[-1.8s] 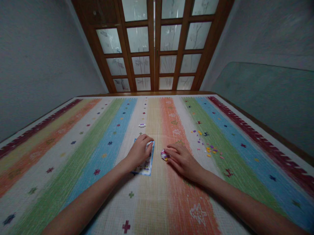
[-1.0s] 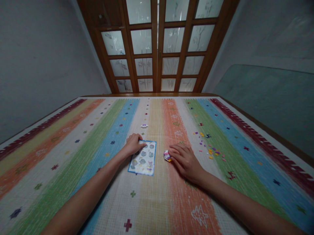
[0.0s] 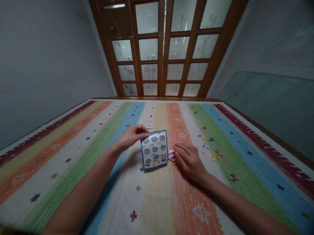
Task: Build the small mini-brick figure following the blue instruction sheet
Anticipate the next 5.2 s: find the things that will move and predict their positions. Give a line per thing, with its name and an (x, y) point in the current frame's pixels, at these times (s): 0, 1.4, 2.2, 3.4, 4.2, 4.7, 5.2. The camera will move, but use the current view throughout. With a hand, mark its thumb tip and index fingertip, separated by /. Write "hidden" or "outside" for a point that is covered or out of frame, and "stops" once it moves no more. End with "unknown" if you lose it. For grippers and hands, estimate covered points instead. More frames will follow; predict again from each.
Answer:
blue-bordered instruction sheet: (155, 149) (146, 134) (161, 130) (170, 135) (172, 138) stops
left hand: (149, 137)/(148, 135) (132, 133)/(129, 142) (151, 125)/(148, 129) (160, 128)/(159, 135) (157, 129)/(157, 139) stops
right hand: (177, 154)/(172, 148) (206, 144)/(200, 150) (213, 147)/(209, 148) (215, 154)/(210, 157) (207, 151)/(204, 155) (166, 177)/(165, 182) (167, 173)/(167, 181)

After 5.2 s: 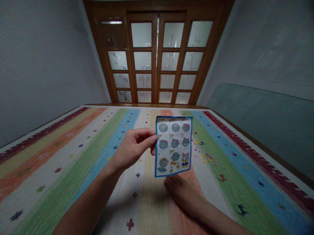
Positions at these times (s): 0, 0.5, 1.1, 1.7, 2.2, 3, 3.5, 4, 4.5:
blue-bordered instruction sheet: (174, 146) (174, 146) (171, 143) (171, 143) (170, 143) (171, 143) (171, 143) (171, 143) (170, 140)
left hand: (161, 138)/(160, 146) (162, 138)/(161, 146) (155, 136)/(156, 143) (157, 136)/(158, 143) (156, 136)/(156, 142) (156, 136)/(157, 143) (157, 136)/(157, 143) (156, 136)/(157, 143) (155, 135)/(155, 140)
right hand: (167, 179)/(167, 188) (167, 184)/(166, 191) (176, 180)/(172, 183) (215, 163)/(209, 162) (215, 164)/(215, 167) (179, 184)/(177, 190) (180, 183)/(177, 188) (170, 189)/(167, 195) (168, 185)/(167, 189)

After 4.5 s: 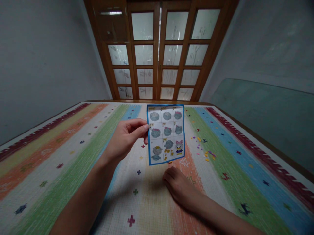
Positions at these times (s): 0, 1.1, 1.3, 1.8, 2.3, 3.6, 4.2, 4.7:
right hand: (166, 180)/(164, 185) (174, 163)/(169, 165) (175, 164)/(170, 165) (176, 164)/(173, 165) stops

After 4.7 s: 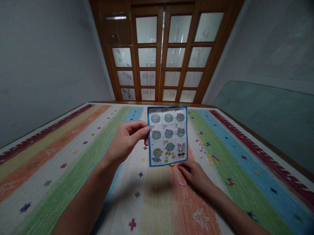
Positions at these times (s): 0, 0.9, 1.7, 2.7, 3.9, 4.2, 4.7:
blue-bordered instruction sheet: (168, 136) (137, 158) stops
left hand: (151, 129)/(151, 135) (133, 148)/(129, 154) (168, 159)/(169, 162) (168, 183)/(170, 187) (166, 161)/(168, 164) (165, 151)/(165, 155) (167, 154)/(167, 155)
right hand: (179, 166)/(177, 168) (171, 158)/(169, 162) (173, 161)/(168, 162) (172, 161)/(168, 157) (179, 167)/(175, 168) (170, 154)/(166, 154) (168, 152)/(168, 155)

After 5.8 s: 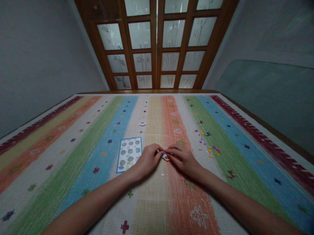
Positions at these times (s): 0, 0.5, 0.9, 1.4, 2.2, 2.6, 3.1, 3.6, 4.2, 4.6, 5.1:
right hand: (168, 154)/(163, 152) (169, 155)/(164, 154) (169, 155)/(164, 154) (169, 155)/(163, 154) (168, 157)/(161, 151) (168, 156)/(161, 152) (181, 148)/(174, 143) (179, 163)/(173, 163) (184, 171)/(179, 174) (171, 150)/(169, 153) (172, 152)/(169, 154)

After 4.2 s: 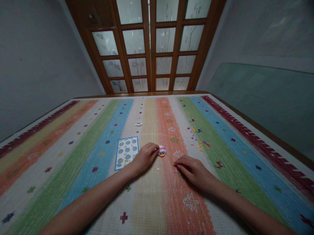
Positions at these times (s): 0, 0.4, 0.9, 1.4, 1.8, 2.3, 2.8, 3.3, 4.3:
right hand: (178, 165)/(174, 168) (166, 147)/(164, 149) (166, 148)/(164, 151) (159, 171)/(157, 174) (166, 154)/(163, 156) (164, 149)/(163, 152) stops

